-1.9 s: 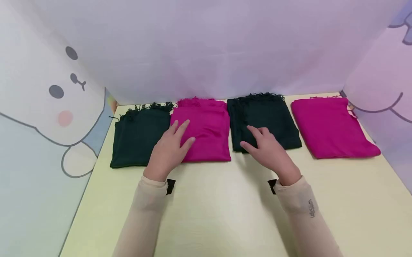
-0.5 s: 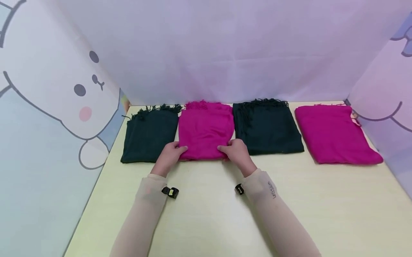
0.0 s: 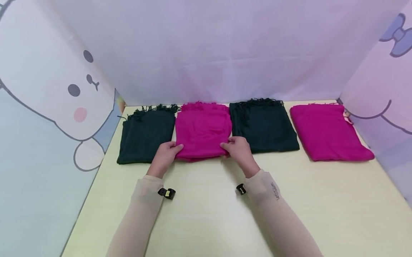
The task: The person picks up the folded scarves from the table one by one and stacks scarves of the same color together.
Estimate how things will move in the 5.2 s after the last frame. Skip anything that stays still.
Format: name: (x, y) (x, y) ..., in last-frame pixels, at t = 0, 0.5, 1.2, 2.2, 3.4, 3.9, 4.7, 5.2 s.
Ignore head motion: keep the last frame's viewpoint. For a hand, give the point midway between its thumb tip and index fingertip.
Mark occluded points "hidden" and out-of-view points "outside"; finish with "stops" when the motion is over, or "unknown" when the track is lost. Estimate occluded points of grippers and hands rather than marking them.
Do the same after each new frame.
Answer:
folded magenta scarf: (203, 132) (203, 137) (202, 142) stops
left hand: (181, 147) (179, 152) (177, 160) (122, 146) (124, 153) stops
right hand: (222, 145) (222, 152) (223, 155) (163, 151) (154, 151) (155, 152) (160, 157) (161, 158)

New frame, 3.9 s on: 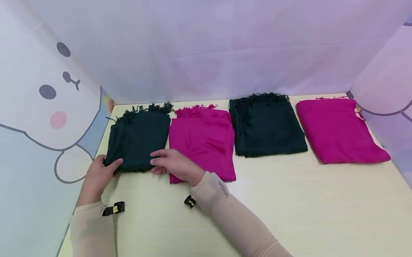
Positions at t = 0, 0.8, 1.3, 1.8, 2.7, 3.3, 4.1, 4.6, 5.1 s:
folded dark green scarf: (138, 140) (139, 145) (139, 145) (140, 146) (144, 148) stops
left hand: (113, 160) (115, 164) (116, 163) (107, 160) (186, 147) (283, 153) (322, 152) (333, 153) (341, 154)
right hand: (147, 160) (154, 166) (155, 167) (160, 164) (218, 145) (307, 120) (395, 147) (385, 149) (386, 148)

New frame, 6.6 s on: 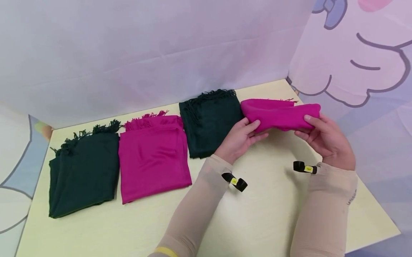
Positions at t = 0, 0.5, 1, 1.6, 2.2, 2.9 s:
folded magenta scarf: (280, 115) (284, 114) (284, 111) (271, 106) (240, 106) (193, 108)
left hand: (262, 117) (261, 117) (256, 115) (241, 110) (209, 113) (165, 106)
right hand: (307, 112) (311, 108) (314, 104) (302, 98) (267, 97) (216, 99)

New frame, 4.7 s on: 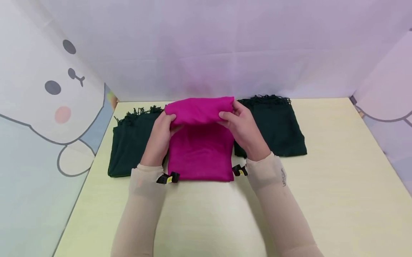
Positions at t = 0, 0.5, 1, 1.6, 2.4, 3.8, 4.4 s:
folded magenta scarf: (200, 112) (199, 124) (201, 131) (201, 137) stops
left hand: (176, 110) (175, 128) (176, 142) (173, 160) (169, 165) (171, 164) (175, 149)
right hand: (219, 105) (218, 120) (216, 139) (224, 159) (228, 165) (224, 164) (227, 159)

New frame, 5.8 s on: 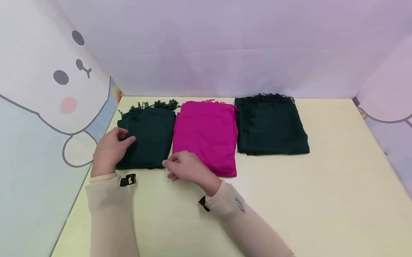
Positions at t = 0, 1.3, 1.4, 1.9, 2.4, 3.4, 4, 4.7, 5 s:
left hand: (127, 135) (109, 164) (109, 163) (111, 165) (114, 163) (191, 131) (240, 132) (246, 136) (248, 140)
right hand: (162, 166) (155, 162) (155, 164) (160, 173) (160, 172) (228, 132) (289, 126) (309, 139) (306, 142)

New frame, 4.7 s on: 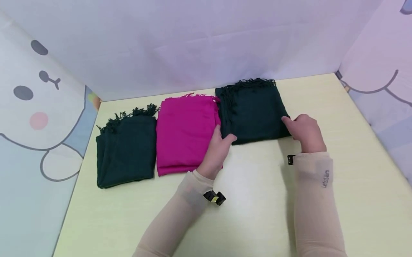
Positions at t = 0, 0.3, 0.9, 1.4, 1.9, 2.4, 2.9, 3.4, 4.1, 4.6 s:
left hand: (226, 128) (229, 132) (231, 133) (228, 133) (237, 135) (232, 133) (245, 140) (237, 132) (239, 135) (237, 131)
right hand: (290, 123) (287, 126) (286, 118) (287, 123) (286, 128) (286, 121) (287, 132) (282, 127) (284, 118) (288, 112)

